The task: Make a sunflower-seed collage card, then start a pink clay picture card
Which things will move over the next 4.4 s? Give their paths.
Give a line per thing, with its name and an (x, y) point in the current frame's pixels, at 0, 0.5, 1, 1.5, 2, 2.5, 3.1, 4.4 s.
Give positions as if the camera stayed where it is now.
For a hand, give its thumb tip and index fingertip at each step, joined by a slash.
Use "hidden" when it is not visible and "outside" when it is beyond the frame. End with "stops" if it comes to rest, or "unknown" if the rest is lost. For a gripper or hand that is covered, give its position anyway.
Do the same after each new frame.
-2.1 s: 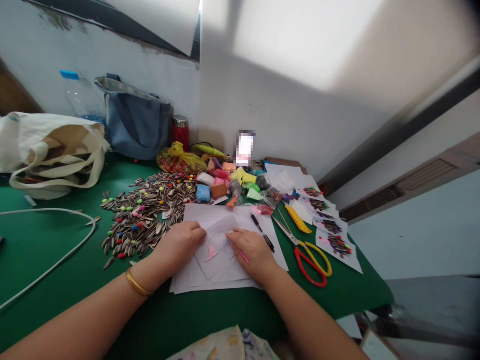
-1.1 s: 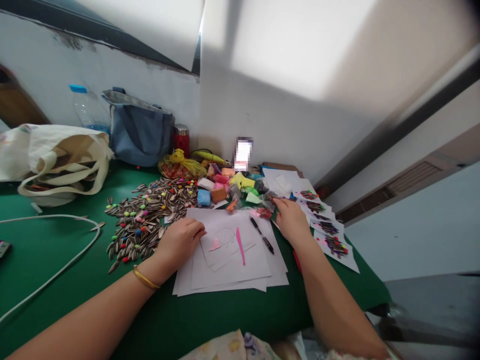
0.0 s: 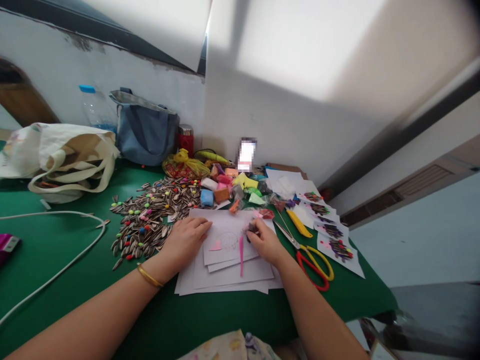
small white card with pink clay and a sketch: (227, 247) (231, 244) (228, 257) stops
pink plastic sculpting tool: (241, 255) (247, 258) (259, 238) stops
small bag of black clay: (253, 228) (252, 240) (252, 237) (235, 242) (233, 244) (233, 244) (230, 248) (227, 250)
left hand: (205, 234)/(213, 226) (215, 264)/(218, 234) (216, 265)/(219, 234) (222, 243)/(220, 242) (222, 241)/(220, 240) (223, 247)/(219, 243) (222, 247)/(223, 250) (223, 250)/(224, 254)
right hand: (249, 234)/(248, 232) (251, 246)/(249, 244) (250, 241)/(246, 236) (237, 250)/(229, 238) (230, 250)/(228, 245) (228, 248)/(226, 243) (226, 252)/(224, 249) (225, 255)/(223, 253)

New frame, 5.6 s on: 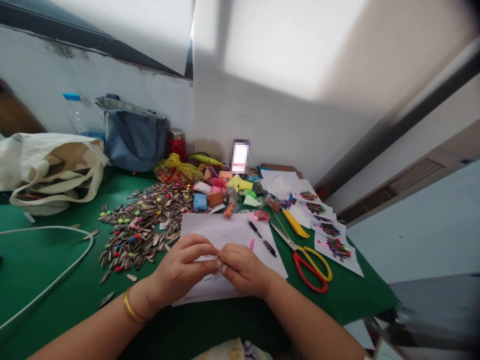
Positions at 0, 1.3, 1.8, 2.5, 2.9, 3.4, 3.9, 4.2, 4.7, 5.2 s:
small bag of black clay: (221, 265) (222, 262) (223, 260) (229, 251) (249, 227) (255, 221) (262, 229) stops
left hand: (212, 265)/(220, 267) (213, 260)/(218, 261) (214, 257)/(217, 259) (213, 253)/(212, 254) (209, 247)/(214, 245) (213, 252)/(209, 258) (209, 248)/(207, 226) (211, 251)/(208, 227) (207, 250)/(212, 240) (211, 253)/(212, 248)
right hand: (219, 269)/(217, 273) (220, 264)/(219, 271) (221, 265)/(221, 268) (228, 254)/(221, 246) (246, 228)/(246, 225) (258, 228)/(251, 213) (215, 255)/(207, 246) (215, 260)/(208, 249) (219, 257)/(211, 250) (221, 256)/(213, 249)

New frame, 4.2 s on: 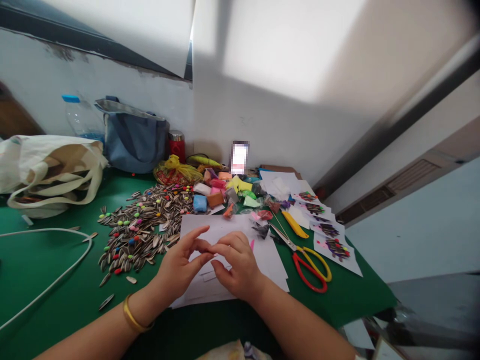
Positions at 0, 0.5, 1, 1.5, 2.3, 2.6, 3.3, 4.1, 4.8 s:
left hand: (211, 253)/(208, 228) (207, 251)/(212, 241) (211, 254)/(212, 250) (214, 256)/(207, 261) (214, 257)/(209, 262) (212, 255)/(211, 260) (214, 255)/(214, 258) (210, 250)/(213, 257) (206, 268)/(211, 244)
right hand: (216, 261)/(208, 251) (219, 258)/(212, 251) (221, 257)/(213, 250) (219, 260)/(212, 253) (218, 262)/(210, 254) (220, 260)/(210, 252) (220, 259)/(211, 251) (218, 257)/(215, 254) (217, 249)/(213, 247)

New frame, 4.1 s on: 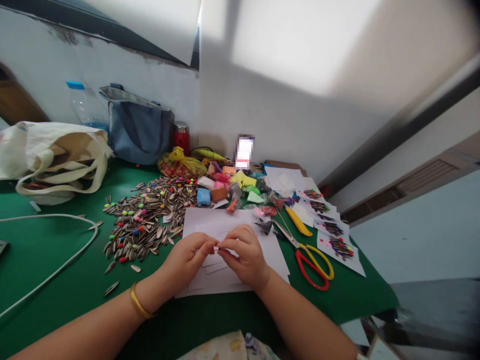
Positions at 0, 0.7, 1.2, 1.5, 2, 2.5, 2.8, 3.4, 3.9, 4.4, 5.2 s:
small bag of red clay: (269, 211) (269, 211) (269, 211) (269, 211) (269, 211) (269, 211) (269, 211) (269, 211) (268, 212) (269, 211) (222, 235)
left hand: (213, 243)/(216, 249) (208, 260)/(214, 237) (208, 260)/(214, 236) (208, 261)/(214, 236) (208, 260)/(214, 236) (208, 260)/(214, 236) (209, 260)/(215, 236) (208, 261)/(214, 235) (208, 258)/(214, 234) (208, 258)/(214, 234) (210, 236)/(209, 235)
right hand: (221, 250)/(218, 247) (219, 242)/(216, 240) (225, 242)/(216, 238) (227, 244)/(215, 242) (227, 244)/(216, 242) (227, 245)/(215, 242) (225, 247)/(213, 246) (229, 243)/(217, 239) (269, 215)/(265, 205) (268, 212)/(266, 205) (218, 241)/(218, 234)

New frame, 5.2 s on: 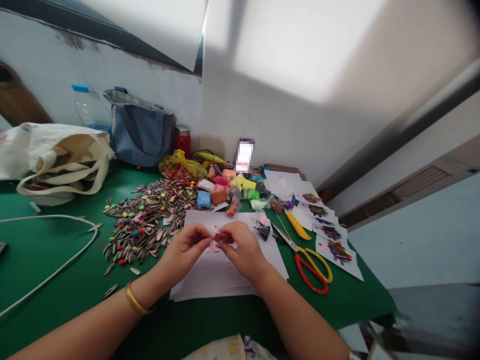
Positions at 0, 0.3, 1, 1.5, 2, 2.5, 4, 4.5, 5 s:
small bag of red clay: (223, 238) (221, 240) (215, 249) (218, 250) (219, 250) (224, 246) (251, 213) stops
left hand: (210, 239)/(210, 238) (211, 240)/(213, 238) (214, 246)/(209, 252) (214, 246)/(211, 249) (213, 247)/(210, 250) (213, 244)/(216, 246) (209, 238)/(211, 236) (206, 234)/(208, 239) (206, 232)/(206, 230)
right hand: (218, 244)/(218, 237) (220, 243)/(217, 240) (214, 254)/(215, 250) (219, 251)/(217, 252) (222, 252)/(218, 252) (224, 248)/(220, 249) (249, 222)/(247, 210) (241, 227)/(236, 218) (235, 234)/(228, 233)

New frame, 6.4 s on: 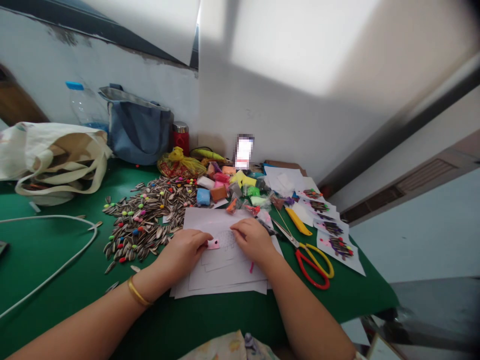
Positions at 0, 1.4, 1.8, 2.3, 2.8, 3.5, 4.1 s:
left hand: (205, 245)/(212, 241) (204, 247)/(209, 250) (204, 252)/(210, 246) (203, 254)/(212, 246) (211, 262)/(218, 235) (210, 259)/(216, 230) (210, 259)/(214, 230)
right hand: (236, 231)/(230, 230) (235, 232)/(229, 231) (236, 231)/(230, 230) (236, 231)/(229, 230) (235, 231)/(229, 230) (251, 214)/(250, 204) (225, 219)/(229, 209)

